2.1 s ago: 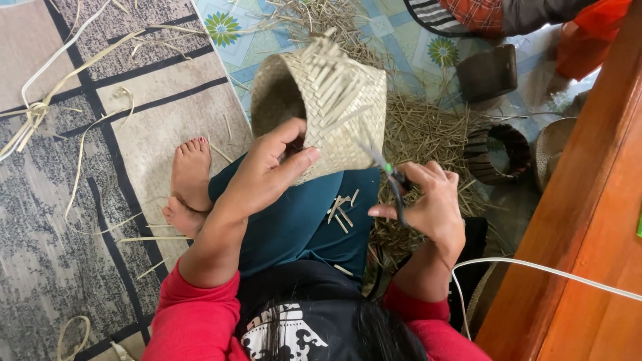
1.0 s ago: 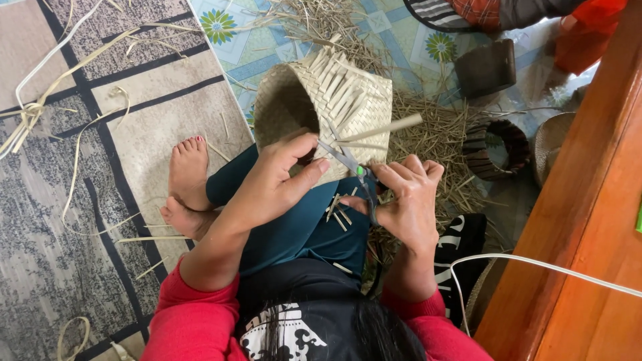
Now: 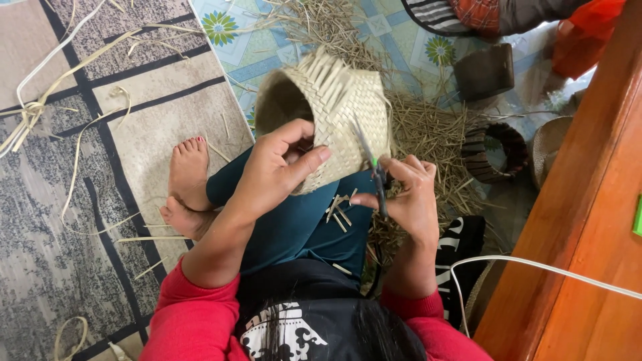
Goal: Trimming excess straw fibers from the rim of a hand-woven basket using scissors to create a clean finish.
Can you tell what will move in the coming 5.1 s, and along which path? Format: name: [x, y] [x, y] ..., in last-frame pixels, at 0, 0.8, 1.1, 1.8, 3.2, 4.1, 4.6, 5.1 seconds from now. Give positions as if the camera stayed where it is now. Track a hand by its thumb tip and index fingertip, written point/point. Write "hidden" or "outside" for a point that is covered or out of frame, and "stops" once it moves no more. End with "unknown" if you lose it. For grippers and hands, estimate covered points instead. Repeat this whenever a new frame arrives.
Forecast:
woven straw basket: [323, 120] [322, 125] [322, 126] [326, 127] [341, 120] [294, 109] [297, 111] [302, 107]
black-handled scissors with green pivot: [374, 164] [366, 171] [364, 170] [367, 169] [426, 139] [366, 164] [394, 151] [376, 168]
left hand: [324, 154]/[322, 151] [334, 156]/[326, 153] [336, 162]/[329, 157] [341, 166]/[330, 160] [311, 160]/[305, 161] [315, 157]/[321, 149] [317, 160]/[318, 149] [328, 150]/[325, 143]
right hand: [345, 199]/[376, 177] [344, 203]/[380, 189] [341, 204]/[379, 190] [344, 196]/[380, 186] [381, 140]/[407, 126] [370, 193]/[383, 162] [369, 181]/[394, 164] [381, 203]/[398, 175]

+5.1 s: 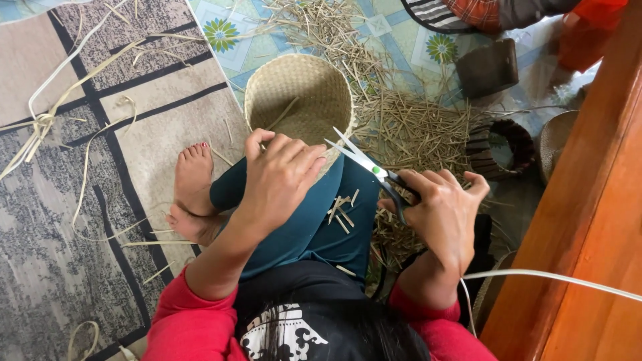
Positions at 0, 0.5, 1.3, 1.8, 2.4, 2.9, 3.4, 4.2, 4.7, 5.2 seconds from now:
woven straw basket: [299, 112] [304, 107] [291, 96] [295, 99] [314, 102] [320, 105] [322, 111] [321, 112] [326, 110] [327, 108]
black-handled scissors with green pivot: [377, 170] [381, 165] [353, 167] [350, 163] [345, 164] [350, 161] [350, 163] [363, 161] [380, 164] [363, 166]
left hand: [327, 154]/[323, 147] [343, 154]/[340, 148] [281, 129]/[286, 117] [293, 133]/[301, 123] [289, 140]/[300, 134] [318, 155]/[326, 145] [327, 159]/[325, 157] [319, 155]/[323, 148] [313, 151]/[325, 137] [309, 152]/[324, 138]
right hand: [382, 206]/[399, 177] [416, 188]/[402, 170] [337, 217]/[356, 179] [330, 206]/[358, 165] [327, 186]/[358, 158] [330, 175]/[362, 155] [327, 185]/[360, 161] [336, 190]/[362, 166] [361, 201]/[391, 168] [346, 197]/[374, 163]

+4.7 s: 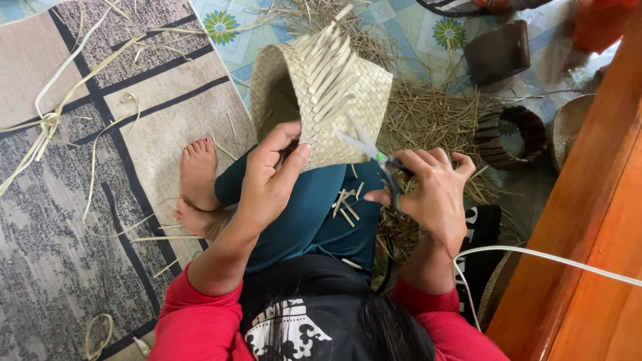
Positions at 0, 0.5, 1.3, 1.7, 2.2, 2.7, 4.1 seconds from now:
black-handled scissors with green pivot: [380, 157] [362, 160] [355, 157] [360, 160] [369, 164] [359, 164] [346, 155]
left hand: [307, 146]/[320, 132] [303, 147]/[318, 133] [315, 155]/[326, 146] [305, 139]/[311, 146] [305, 143]/[315, 146] [294, 144]/[302, 112] [315, 152]/[313, 120]
right hand: [361, 196]/[392, 161] [345, 193]/[373, 157] [334, 181]/[364, 161] [338, 192]/[363, 166] [355, 206]/[383, 164] [346, 197]/[371, 162] [324, 176]/[354, 149]

